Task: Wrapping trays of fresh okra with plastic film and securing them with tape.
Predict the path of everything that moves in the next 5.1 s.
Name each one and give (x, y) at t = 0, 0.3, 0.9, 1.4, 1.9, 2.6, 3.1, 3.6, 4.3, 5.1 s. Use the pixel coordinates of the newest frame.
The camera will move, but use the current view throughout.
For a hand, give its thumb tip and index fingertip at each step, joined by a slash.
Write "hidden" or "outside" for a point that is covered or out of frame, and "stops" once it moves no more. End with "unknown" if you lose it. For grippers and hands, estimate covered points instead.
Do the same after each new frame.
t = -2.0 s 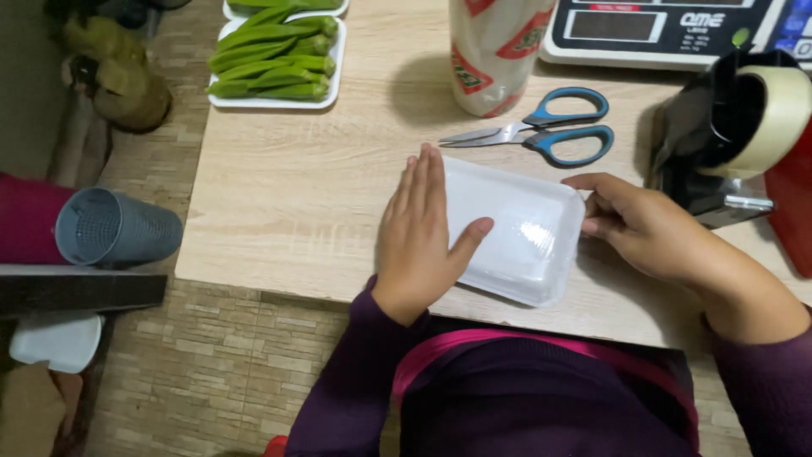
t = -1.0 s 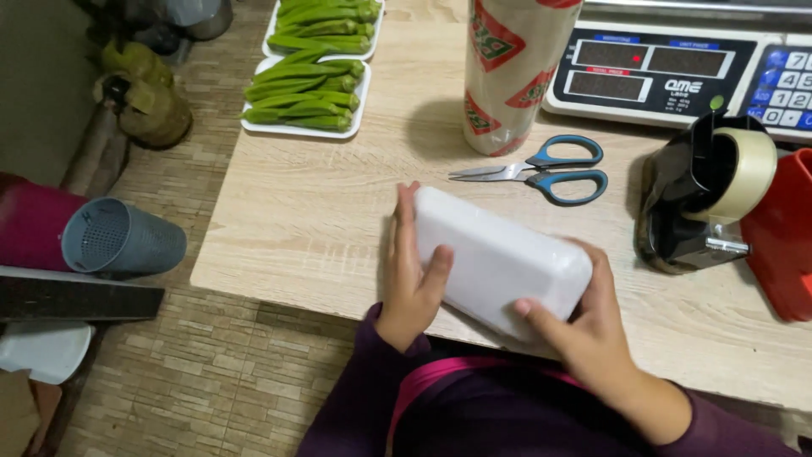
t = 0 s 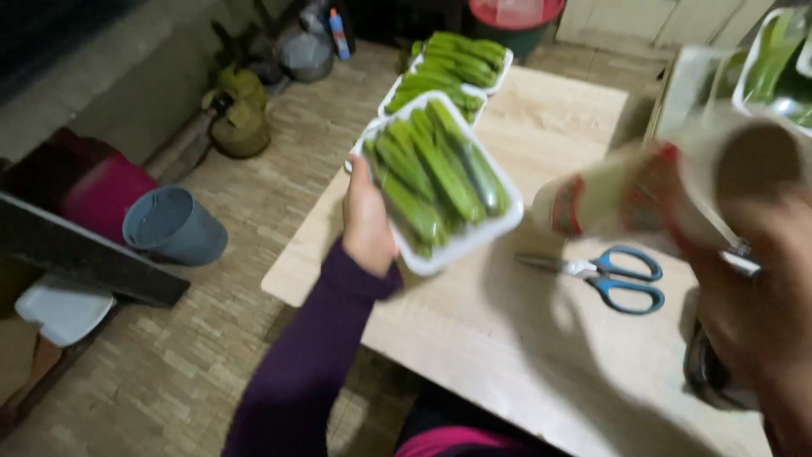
wrapped white foam tray of okra: (438, 180) (532, 123) (591, 132) (599, 147) stops
roll of Bliss plastic film: (653, 190) (594, 375) (572, 380) (598, 382) (602, 373) (595, 376) (592, 385) (591, 407) (586, 427) (531, 365)
left hand: (365, 147)/(408, 132) (502, 76)/(512, 88) (577, 77)/(563, 94) (629, 181)/(622, 174) (572, 382)/(563, 329) (582, 385)/(571, 351) (575, 365)/(573, 375) (633, 455)/(611, 378) (605, 430)/(636, 416) (534, 392)/(571, 380)
right hand: (662, 189)/(678, 190) (744, 160)/(755, 157) (689, 353)/(700, 345) (702, 410)/(714, 385) (711, 409)/(703, 381) (620, 382)/(614, 377) (634, 377)/(637, 381) (625, 435)/(644, 425) (629, 283)/(626, 301) (483, 146)/(470, 145)

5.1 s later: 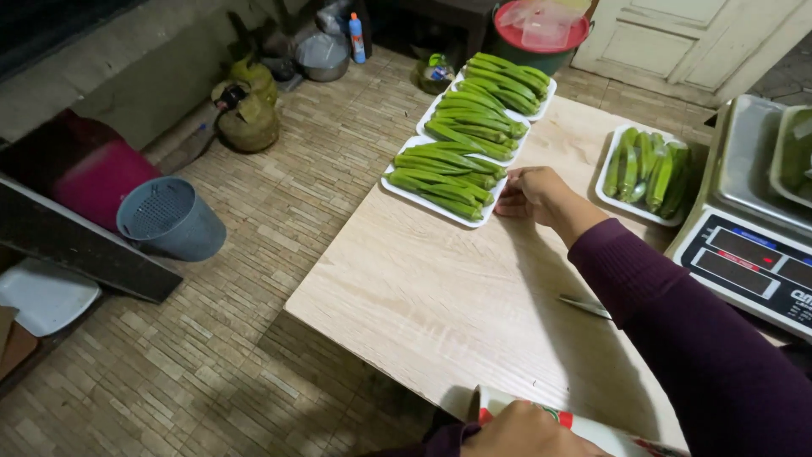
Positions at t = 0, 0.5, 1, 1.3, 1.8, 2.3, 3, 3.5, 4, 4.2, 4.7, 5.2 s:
white foam tray of okra: (444, 179) (447, 180) (478, 232) (571, 347) (623, 401) (626, 359) (688, 423) (693, 412) (690, 428) (686, 424) (682, 432) outside
roll of Bliss plastic film: (584, 432) (587, 436) outside outside outside outside outside outside outside outside outside outside
left hand: outside/(631, 456) outside outside outside outside outside unknown
right hand: (519, 180)/(506, 177) (498, 191)/(492, 182) (555, 251)/(552, 234) (684, 395)/(669, 353) outside/(724, 417) (718, 413)/(712, 375) (785, 449)/(751, 403) (788, 438)/(763, 393) (780, 444)/(756, 399) (780, 443)/(749, 394) (768, 449)/(742, 398) outside/(740, 421)

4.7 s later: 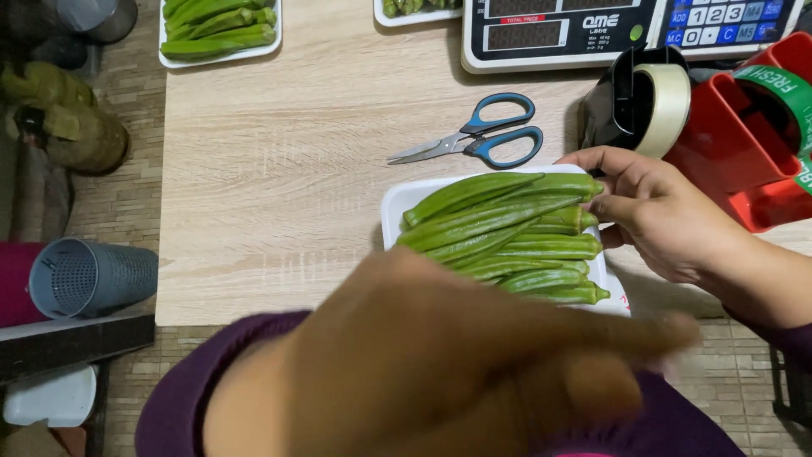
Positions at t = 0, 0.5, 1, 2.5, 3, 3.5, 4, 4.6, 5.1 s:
white foam tray of okra: (497, 241) (491, 269) (491, 264) (490, 271) (494, 280) (493, 282) (500, 282) (498, 280) (504, 277)
roll of Bliss plastic film: (614, 302) (500, 365) stops
left hand: (568, 403)/(635, 337) (509, 124)/(572, 131) (484, 115)/(510, 155) (473, 116)/(503, 155) (477, 124)/(486, 174) (476, 125)/(483, 176) (488, 133)/(476, 188) (478, 128)/(452, 181) (441, 201)/(411, 219)
right hand: (585, 205)/(557, 170) (579, 224)/(554, 196) (578, 227)/(550, 195) (528, 145)/(498, 166) (520, 172)/(513, 194) (572, 129)/(560, 161) (607, 117)/(612, 102) (556, 145)/(537, 115) (550, 155)/(542, 175)

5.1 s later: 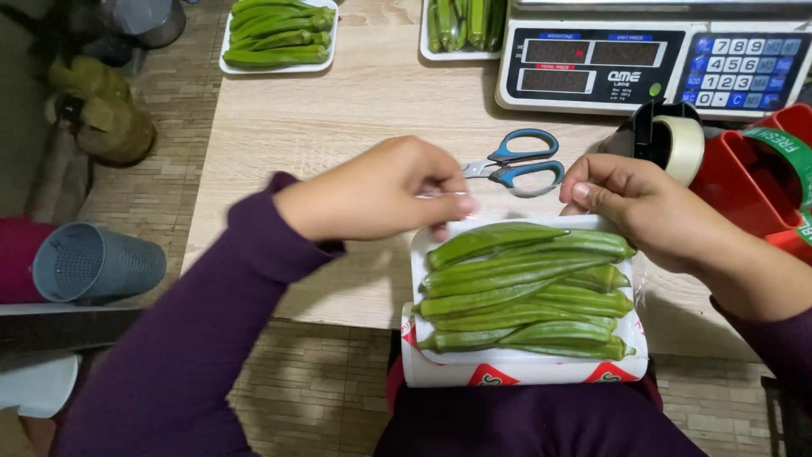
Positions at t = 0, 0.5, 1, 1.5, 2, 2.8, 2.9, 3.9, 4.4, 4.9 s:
white foam tray of okra: (524, 291) (521, 296) (524, 314) (523, 313) (535, 320) (494, 223) (490, 223) (494, 256) (496, 320) (517, 362)
roll of Bliss plastic film: (524, 373) (524, 373) (524, 373) (524, 373) (515, 348) (503, 309) (539, 298) (490, 268) (469, 255) (490, 282)
left hand: (479, 210)/(449, 224) (451, 187)/(443, 204) (465, 259)/(469, 269) (466, 253)/(482, 243) (426, 266)/(485, 263) (362, 176)/(443, 177) (360, 174)/(443, 174) (340, 220)/(426, 199) (366, 293)/(418, 263) (409, 337)/(453, 328)
right hand: (572, 187)/(563, 204) (585, 179)/(584, 193) (577, 247)/(571, 252) (611, 230)/(608, 283) (629, 238)/(593, 261) (516, 383)/(473, 369) (496, 362)/(461, 350) (567, 241)/(490, 266) (570, 220)/(482, 251) (581, 274)/(513, 293)

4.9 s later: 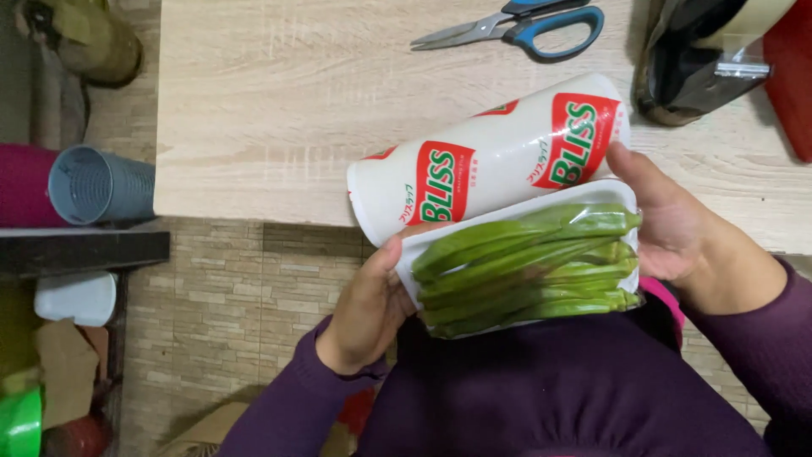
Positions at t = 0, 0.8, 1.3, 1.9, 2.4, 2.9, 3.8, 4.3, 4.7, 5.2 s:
white foam tray of okra: (523, 263) (514, 267) (489, 267) (449, 265) (425, 275) (421, 280) (450, 257) (443, 245) (470, 284) (516, 340)
roll of Bliss plastic film: (488, 157) (463, 174) (463, 152) (451, 116) stops
blue-handled scissors: (510, 25) (510, 25) (510, 25) (511, 22) (573, 22) (668, 222) (595, 158) (519, 133) (446, 147) (431, 142)
left hand: (397, 238)/(451, 229) (382, 214)/(452, 193) (394, 216)/(456, 206) (365, 200)/(412, 184) (353, 199)/(397, 190) (347, 201)/(390, 200) (361, 173)/(403, 166) (352, 157)/(400, 152) (386, 174)/(431, 186) (443, 227)/(495, 236)
right hand: (613, 148)/(524, 184) (582, 173)/(535, 207) (547, 184)/(503, 194) (551, 38)/outside (612, 74)/outside (689, 241)/(664, 201) (589, 159)/(557, 127) (537, 136)/(510, 97) (460, 148)/(446, 107) (462, 142)/(433, 107)

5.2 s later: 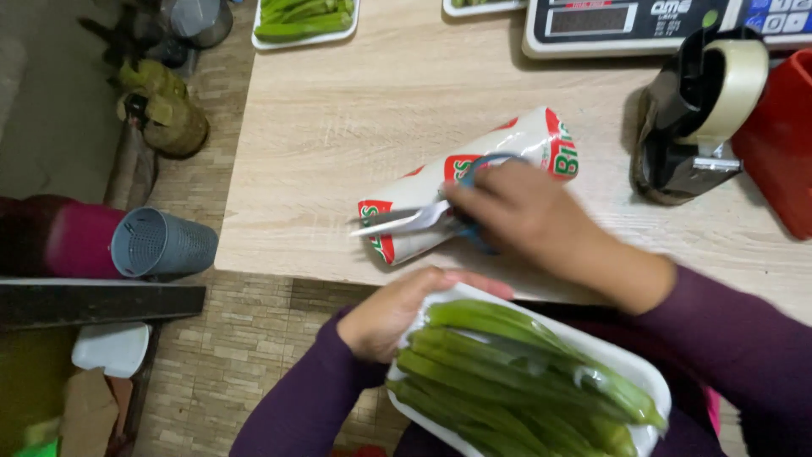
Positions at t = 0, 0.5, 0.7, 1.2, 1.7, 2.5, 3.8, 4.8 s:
white foam tray of okra: (527, 385) (539, 394) (513, 380) (488, 362) (512, 377) (535, 403) (568, 259) (563, 300)
roll of Bliss plastic film: (463, 180) (463, 180) (463, 180) (453, 139) (463, 121) (479, 94) stops
blue-handled scissors: (450, 212) (557, 209) (564, 200) (550, 190) stops
left hand: (461, 280)/(506, 291) (445, 293)/(503, 305) (420, 284)/(474, 288) (390, 293)/(444, 285) (403, 364)/(471, 345) (418, 400)/(485, 386) (385, 227)/(451, 192) (504, 236)/(574, 260)
right hand: (477, 211)/(454, 184) (592, 233)/(549, 197) (602, 211)/(600, 200) (504, 115)/(511, 98) unknown

